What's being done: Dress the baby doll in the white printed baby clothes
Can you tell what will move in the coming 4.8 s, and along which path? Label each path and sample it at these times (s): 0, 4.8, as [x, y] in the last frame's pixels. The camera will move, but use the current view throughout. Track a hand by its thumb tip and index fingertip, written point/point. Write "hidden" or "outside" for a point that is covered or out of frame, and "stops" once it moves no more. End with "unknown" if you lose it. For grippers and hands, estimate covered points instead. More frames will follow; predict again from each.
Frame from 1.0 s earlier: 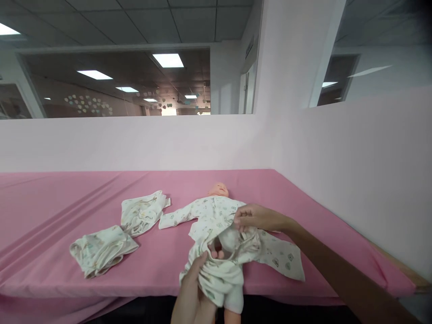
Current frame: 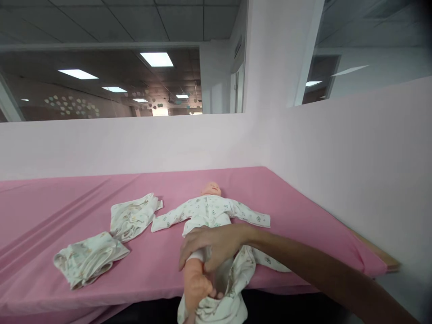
white printed baby pants: [233, 288] [223, 267]
right hand: [204, 279]/[182, 276] [213, 277]/[198, 258]

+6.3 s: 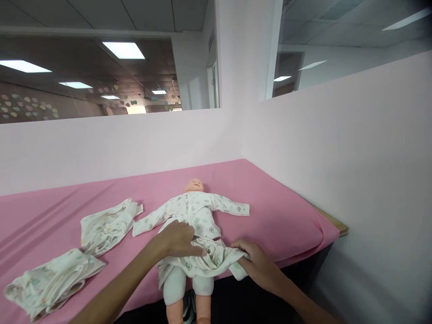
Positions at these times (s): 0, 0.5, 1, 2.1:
white printed baby pants: [209, 257] [212, 256] [215, 255] [204, 241]
left hand: [204, 253]/[186, 251] [213, 256]/[208, 260] [202, 245]/[207, 250] [198, 213]/[193, 222]
right hand: [238, 255]/[230, 256] [237, 254]/[231, 256] [239, 253]/[231, 253] [194, 209]/[195, 210]

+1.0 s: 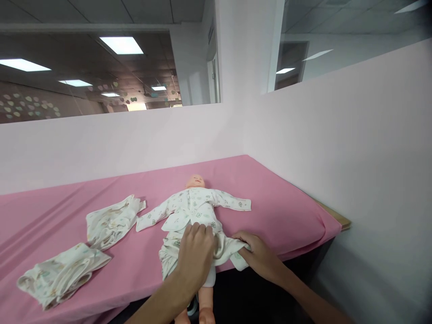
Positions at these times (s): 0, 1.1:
white printed baby pants: [216, 248] [205, 235]
left hand: [203, 239]/[208, 244] [199, 208]/[195, 217]
right hand: [240, 247]/[232, 247] [195, 205]/[196, 206]

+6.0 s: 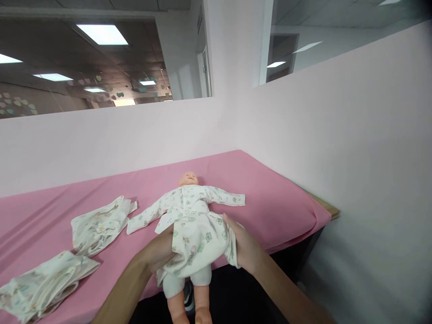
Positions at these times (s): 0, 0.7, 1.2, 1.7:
white printed baby pants: [199, 243] [200, 257] [198, 277] [193, 288]
left hand: [201, 239]/[207, 229] [200, 242]/[204, 243] [192, 254]/[198, 257] [196, 253]/[205, 263]
right hand: [222, 215]/[213, 218] [208, 233]/[205, 231] [202, 262]/[203, 265] [194, 287]/[208, 307]

